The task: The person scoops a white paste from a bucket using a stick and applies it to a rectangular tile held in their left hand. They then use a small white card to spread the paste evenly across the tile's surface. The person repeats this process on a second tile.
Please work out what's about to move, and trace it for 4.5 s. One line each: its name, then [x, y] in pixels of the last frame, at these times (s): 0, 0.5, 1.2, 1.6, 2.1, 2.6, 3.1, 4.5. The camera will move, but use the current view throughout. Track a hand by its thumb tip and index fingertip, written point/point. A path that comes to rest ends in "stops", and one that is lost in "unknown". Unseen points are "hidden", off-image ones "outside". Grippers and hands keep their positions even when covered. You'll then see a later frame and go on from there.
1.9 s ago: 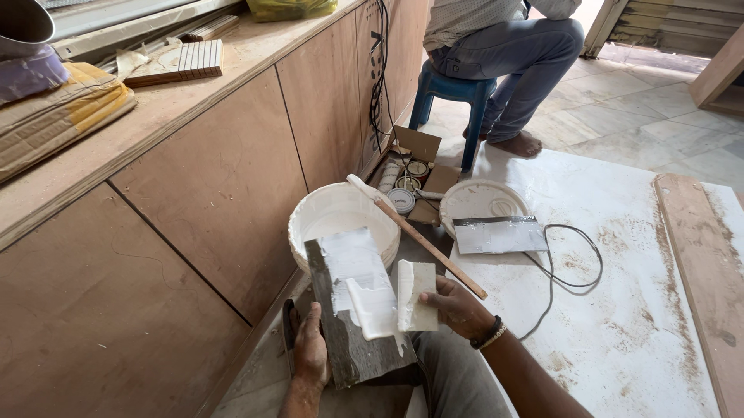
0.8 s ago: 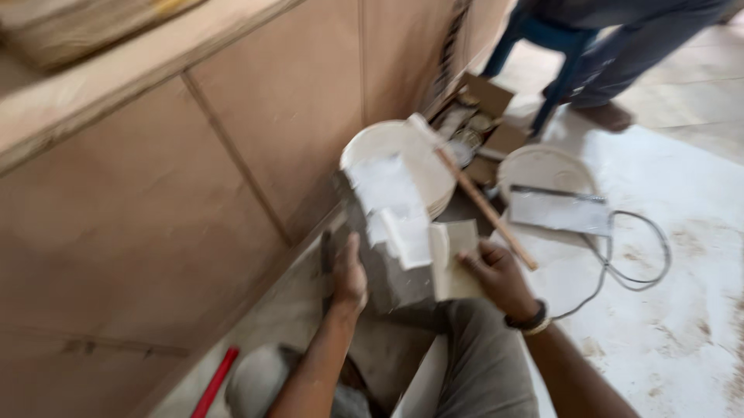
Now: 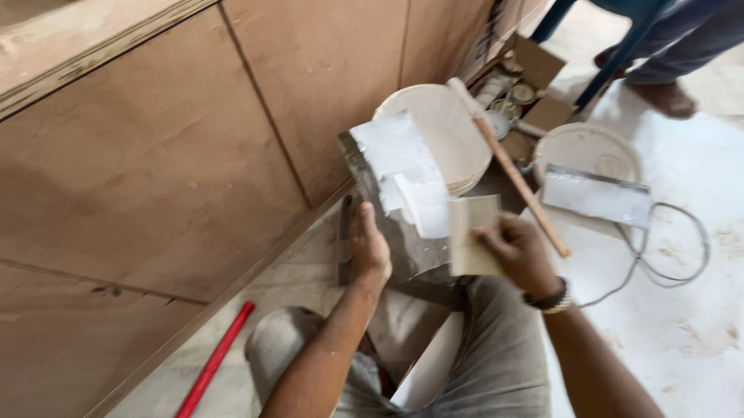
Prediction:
dark rectangular tile coated with white paste: [402, 193] [409, 203] [397, 196] [398, 195] [390, 194] [389, 193] [385, 194] [382, 193]
small white spreader card: [474, 236] [444, 182] [447, 278] [442, 225] [461, 244] [481, 254] [455, 265] [427, 253]
left hand: [362, 207]/[366, 203] [365, 203]/[373, 197] [355, 200]/[367, 196] [354, 197]/[367, 194] [347, 198]/[365, 196] stops
right hand: [480, 230]/[486, 236] [471, 187]/[457, 172] [461, 284]/[442, 271] [456, 238]/[440, 223] [473, 258]/[457, 245] [484, 266]/[474, 254] [466, 271]/[449, 255] [441, 269]/[422, 251]

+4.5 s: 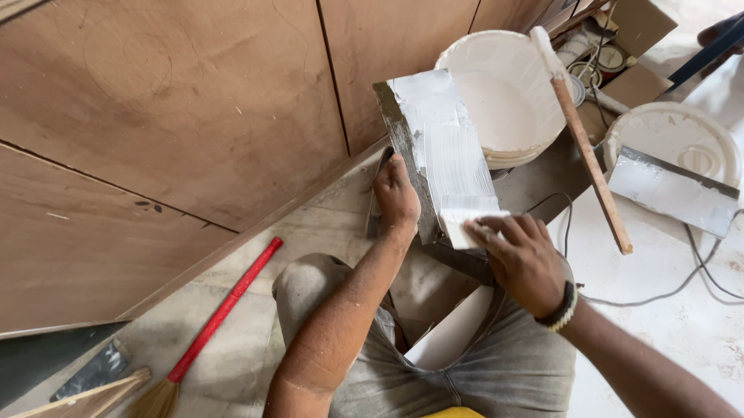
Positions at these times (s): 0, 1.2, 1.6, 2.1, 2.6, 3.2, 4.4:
dark rectangular tile coated with white paste: [436, 154] [469, 166] [468, 170] [462, 166] [476, 175] [480, 196] [472, 198]
small white spreader card: [474, 229] [474, 133] [485, 234] [504, 198] [544, 146] [574, 118] [537, 154]
left hand: [394, 156]/[412, 176] [424, 167]/[430, 195] [424, 164]/[432, 191] [419, 160]/[421, 192] [429, 163]/[440, 183] [438, 167]/[454, 185] [431, 173]/[436, 191]
right hand: [486, 248]/[469, 225] [494, 149]/[478, 137] [503, 231]/[485, 218] [517, 208]/[497, 196] [560, 160]/[544, 151] [583, 136]/[575, 127] [558, 171]/[544, 155]

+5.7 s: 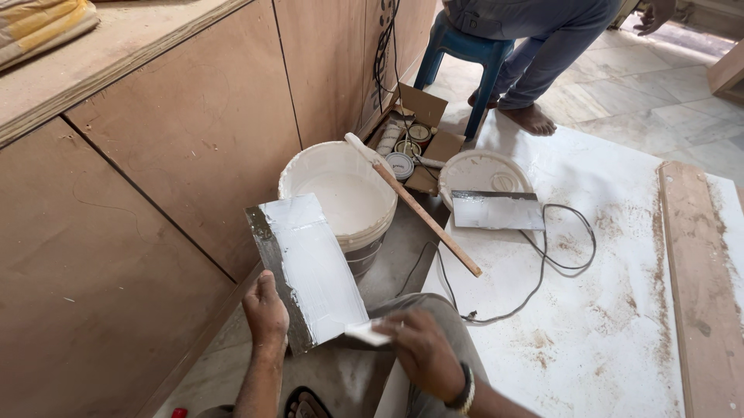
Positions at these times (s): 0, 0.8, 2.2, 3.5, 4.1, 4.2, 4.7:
dark rectangular tile coated with white paste: [307, 272] [313, 266] [331, 271] [315, 266] [308, 264] [307, 262] [335, 260]
small white spreader card: [369, 333] [395, 302] [387, 247] [398, 301] [385, 291] [394, 312] [333, 214]
left hand: [266, 272]/[283, 284] [270, 269]/[290, 268] [282, 270]/[304, 265] [267, 272]/[283, 266] [265, 271]/[288, 274] [263, 271]/[287, 274] [299, 266]/[308, 287]
right hand: [394, 339]/[375, 326] [407, 305]/[396, 295] [394, 249]/[386, 238] [407, 316]/[395, 311] [396, 301]/[379, 294] [407, 318]/[390, 311] [352, 218]/[338, 211]

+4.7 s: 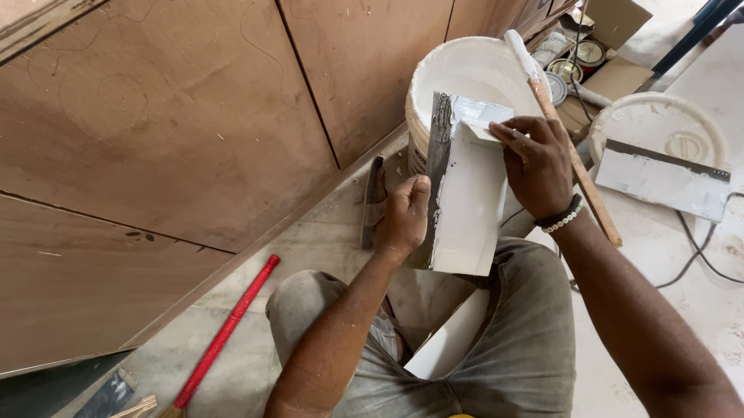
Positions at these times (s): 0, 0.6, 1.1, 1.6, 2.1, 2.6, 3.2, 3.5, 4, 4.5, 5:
dark rectangular tile coated with white paste: [464, 183] [463, 185] [446, 177] [433, 170] [433, 171] [457, 186] [461, 196] [458, 196] [452, 191] [435, 184] [454, 186]
small white spreader card: [484, 131] [489, 127] [461, 208] [474, 270] [457, 252] [459, 256] [443, 245] [470, 254] [487, 236] [537, 252] [536, 223]
left hand: [425, 177]/[424, 201] [429, 178]/[433, 197] [413, 173]/[420, 194] [394, 166]/[405, 190] [392, 168]/[405, 190] [417, 173]/[420, 198] [426, 180]/[419, 206] [424, 180]/[415, 207] [407, 173]/[412, 201] [390, 171]/[403, 188] [401, 176]/[421, 181]
right hand: [505, 143]/[492, 129] [509, 148]/[499, 132] [474, 221]/[459, 205] [489, 279]/[472, 263] [462, 274]/[450, 255] [475, 277]/[456, 269] [462, 263]/[438, 257] [489, 265]/[468, 261] [493, 254]/[479, 246] [546, 260]/[542, 246] [542, 232]/[533, 210]

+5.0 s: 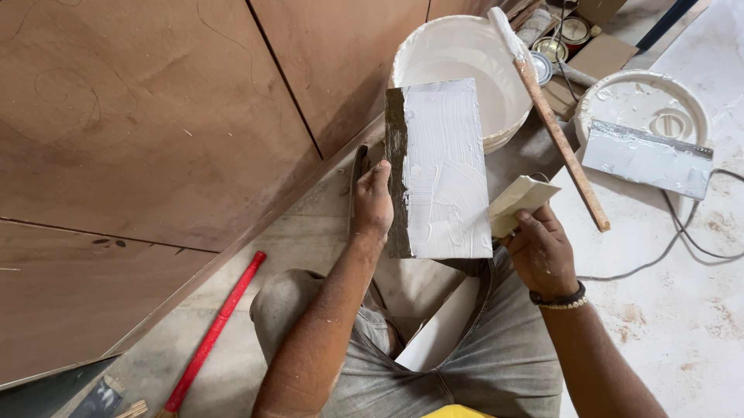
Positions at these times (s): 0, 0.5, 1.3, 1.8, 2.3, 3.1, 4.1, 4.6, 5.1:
dark rectangular tile coated with white paste: [437, 170] [421, 158] [414, 153] [413, 159] [419, 161] [438, 177] [441, 181] [437, 186] [445, 189]
small white spreader card: [521, 206] [529, 232] [516, 248] [494, 234] [474, 209] [496, 194] [515, 205] [506, 223] [518, 193]
left hand: [382, 161]/[403, 165] [367, 157]/[386, 157] [358, 155]/[379, 152] [366, 157]/[386, 173] [373, 158]/[390, 178] [393, 160]/[406, 174] [401, 164]/[401, 191] [397, 161]/[403, 188] [405, 167]/[409, 192]
right hand: [527, 215]/[517, 192] [539, 243]/[531, 220] [523, 254]/[517, 252] [505, 245]/[492, 238] [486, 222]/[472, 210] [498, 204]/[492, 196] [531, 217]/[516, 204] [522, 229]/[510, 219] [527, 200]/[520, 190]

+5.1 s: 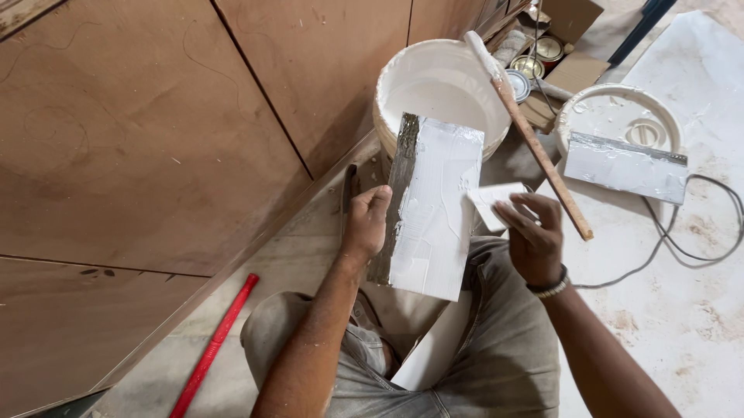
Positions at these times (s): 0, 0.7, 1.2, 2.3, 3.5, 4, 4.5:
dark rectangular tile coated with white paste: [428, 206] [434, 212] [434, 227] [439, 229] [429, 216] [437, 220] [436, 213]
small white spreader card: [498, 206] [532, 184] [527, 186] [550, 192] [491, 222] [489, 218] [500, 205]
left hand: [388, 187]/[393, 210] [390, 185]/[397, 213] [396, 196]/[409, 215] [404, 199]/[407, 222] [390, 190]/[404, 207] [397, 193]/[407, 204] [398, 193]/[396, 221]
right hand: [506, 211]/[499, 203] [556, 196]/[535, 183] [540, 194]/[529, 191] [550, 202]/[552, 193] [508, 235]/[491, 228] [497, 227]/[489, 222] [514, 219]/[502, 210]

